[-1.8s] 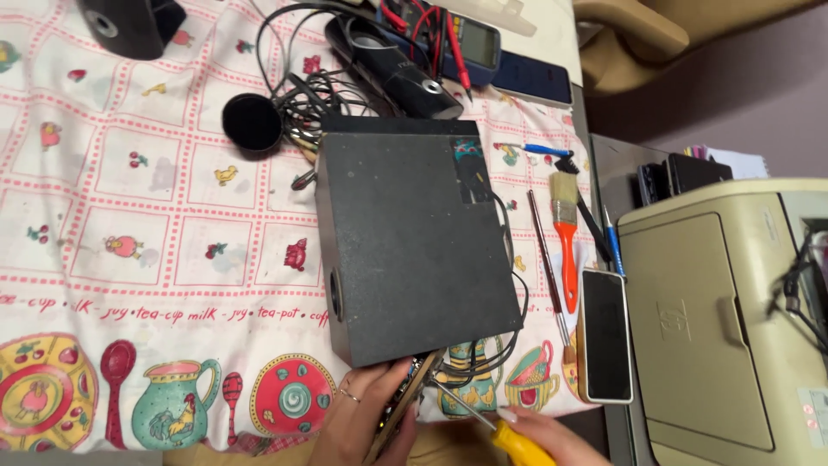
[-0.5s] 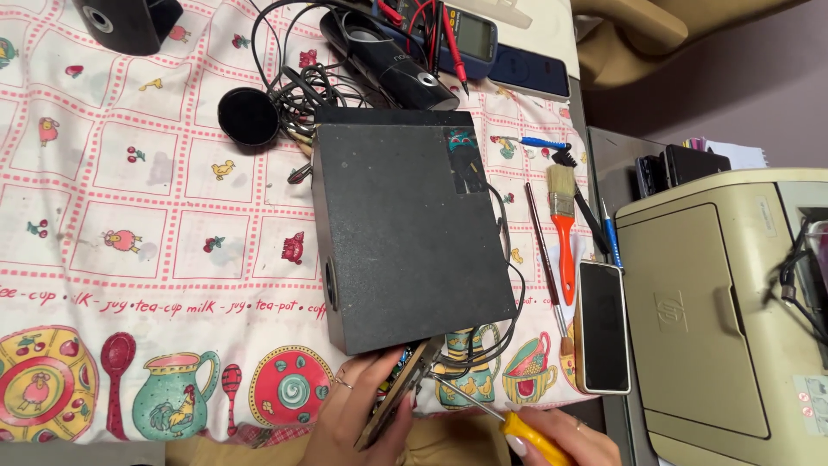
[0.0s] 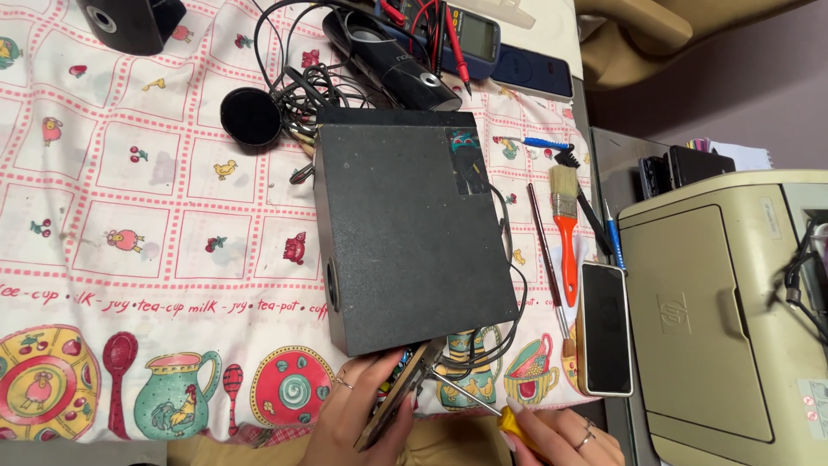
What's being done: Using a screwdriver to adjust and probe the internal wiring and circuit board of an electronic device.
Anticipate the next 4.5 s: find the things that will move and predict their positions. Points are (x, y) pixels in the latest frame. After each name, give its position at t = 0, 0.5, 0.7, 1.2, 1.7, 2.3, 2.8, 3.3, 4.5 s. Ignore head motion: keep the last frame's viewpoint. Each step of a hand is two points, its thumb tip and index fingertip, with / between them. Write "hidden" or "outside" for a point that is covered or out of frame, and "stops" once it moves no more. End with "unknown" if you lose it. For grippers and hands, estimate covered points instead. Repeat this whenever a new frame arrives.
yellow-handled screwdriver: (510, 421) (511, 420) (511, 421) (511, 420) (511, 418) (516, 432) (525, 405) stops
black panel with circuit board: (400, 391) (400, 391) (400, 391) (400, 390) (401, 390) (416, 395) (405, 391) stops
right hand: (507, 427)/(520, 407) (508, 426)/(521, 405) (506, 426)/(523, 407) (506, 427)/(521, 405) (519, 430)/(531, 411) (519, 422)/(492, 431) (574, 446)/(572, 406) (579, 443)/(573, 412) (546, 450)/(579, 404)

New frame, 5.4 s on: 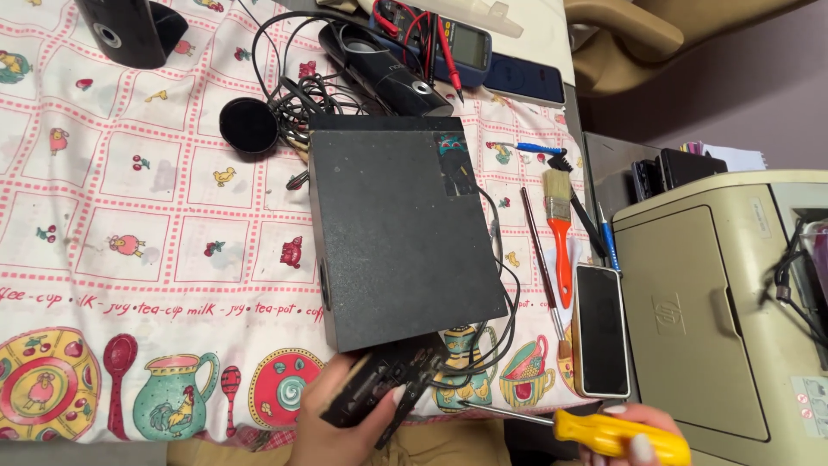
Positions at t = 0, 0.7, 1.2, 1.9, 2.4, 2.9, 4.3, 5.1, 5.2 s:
yellow-handled screwdriver: (567, 426) (490, 428) (494, 430) (493, 429) (495, 431) (492, 430) (501, 413) stops
right hand: (635, 435)/(614, 412) (532, 460)/(524, 442) (529, 460)/(548, 440) (530, 465)/(528, 439) outside/(527, 445) outside/(531, 437) (558, 441)/(543, 421) (548, 448)/(556, 410) (536, 456)/(550, 414)

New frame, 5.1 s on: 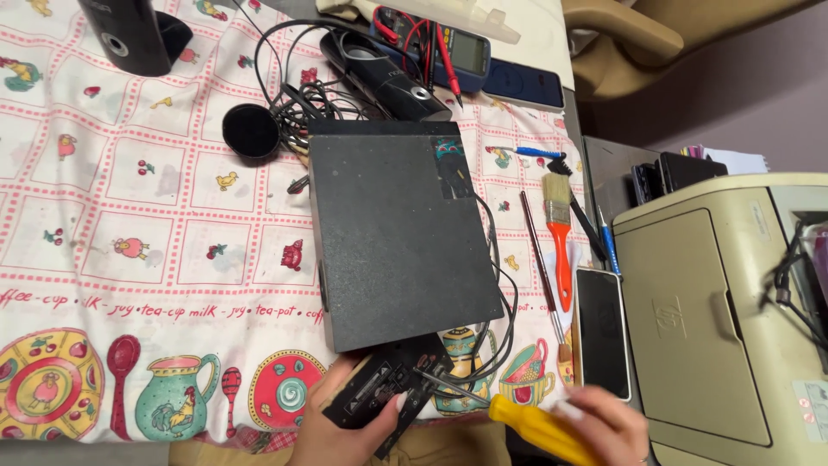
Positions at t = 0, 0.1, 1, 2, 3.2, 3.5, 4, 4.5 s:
right hand: (547, 446)/(555, 408) (535, 454)/(549, 412) (520, 452)/(530, 421) (539, 416)/(541, 394) (558, 419)/(524, 403) (535, 457)/(548, 400) (559, 405)/(535, 389) (535, 440)/(537, 393)

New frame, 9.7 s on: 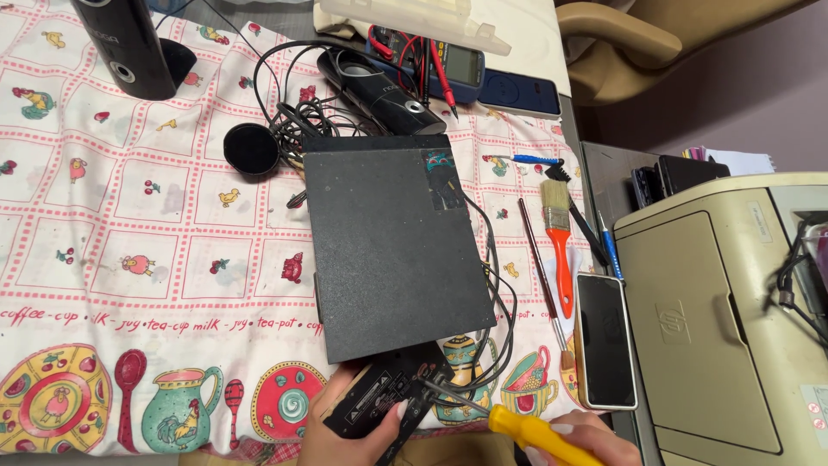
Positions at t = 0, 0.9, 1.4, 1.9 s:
yellow-handled screwdriver: (501, 419) (605, 423) (485, 395) (462, 416)
black panel with circuit board: (387, 395) (425, 410) (414, 416) (398, 419)
left hand: (399, 404)/(388, 364) (435, 445)/(441, 429) (392, 454)/(427, 458) (384, 460)/(403, 459)
right hand: (537, 456)/(555, 422) (574, 417)/(568, 409) (449, 451)/(428, 364) (434, 459)/(421, 398)

